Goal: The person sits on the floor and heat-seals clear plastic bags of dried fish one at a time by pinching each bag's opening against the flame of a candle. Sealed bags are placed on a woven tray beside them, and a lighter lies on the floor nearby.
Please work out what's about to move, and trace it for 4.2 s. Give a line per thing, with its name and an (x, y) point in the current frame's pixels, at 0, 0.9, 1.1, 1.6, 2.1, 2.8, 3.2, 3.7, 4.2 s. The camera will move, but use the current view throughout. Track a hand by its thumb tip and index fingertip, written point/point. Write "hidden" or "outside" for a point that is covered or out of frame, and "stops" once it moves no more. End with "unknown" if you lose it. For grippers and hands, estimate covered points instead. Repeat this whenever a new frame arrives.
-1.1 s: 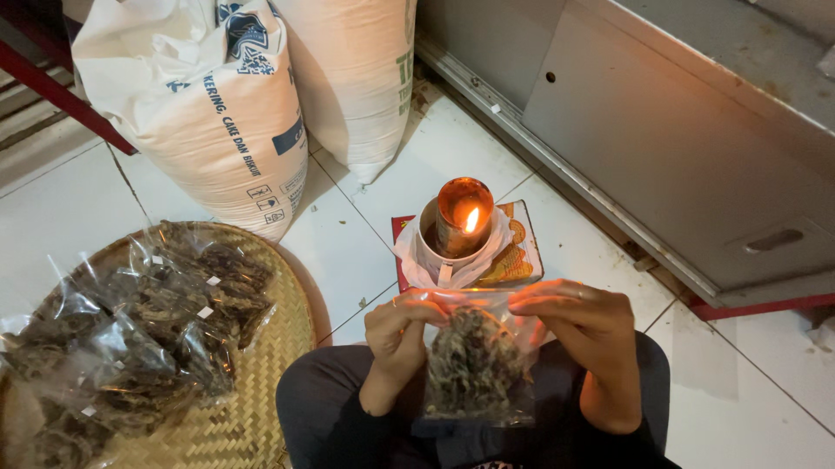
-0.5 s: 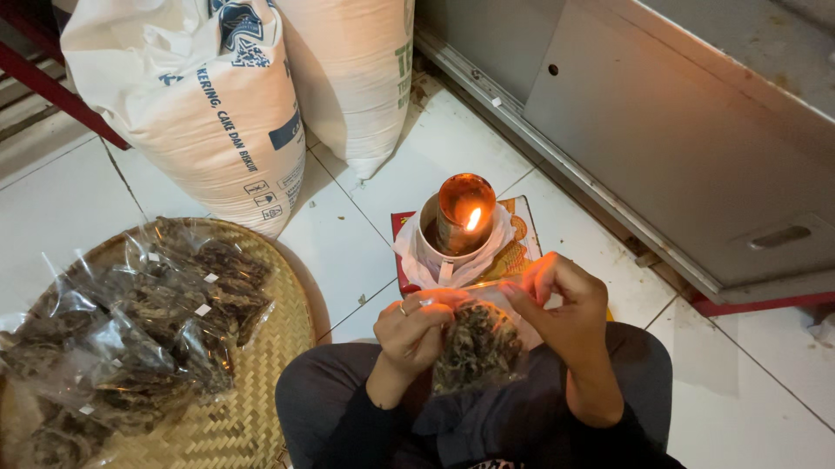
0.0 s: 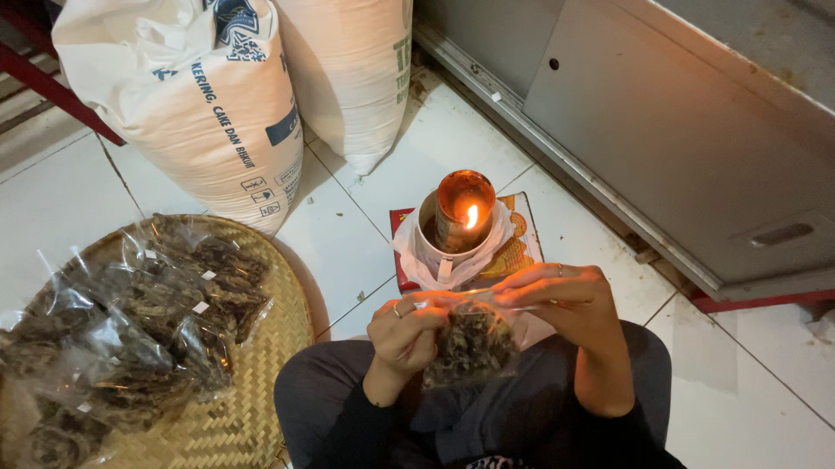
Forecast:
clear plastic bag of dried fish: (471, 339) (474, 320) (473, 321) (466, 297) (467, 290) (469, 289) (467, 291) (461, 289) (455, 283)
left hand: (431, 313)/(440, 320) (462, 284)/(460, 273) (461, 279)/(460, 269) (457, 263)/(451, 254) (456, 239)/(447, 237) (456, 243)/(450, 240) (452, 246)/(448, 244) (445, 250)/(440, 249) (440, 253)/(433, 250)
right hand: (514, 304)/(506, 295) (506, 275)/(497, 275) (510, 271)/(497, 267) (481, 258)/(484, 250) (479, 240)/(483, 237) stops

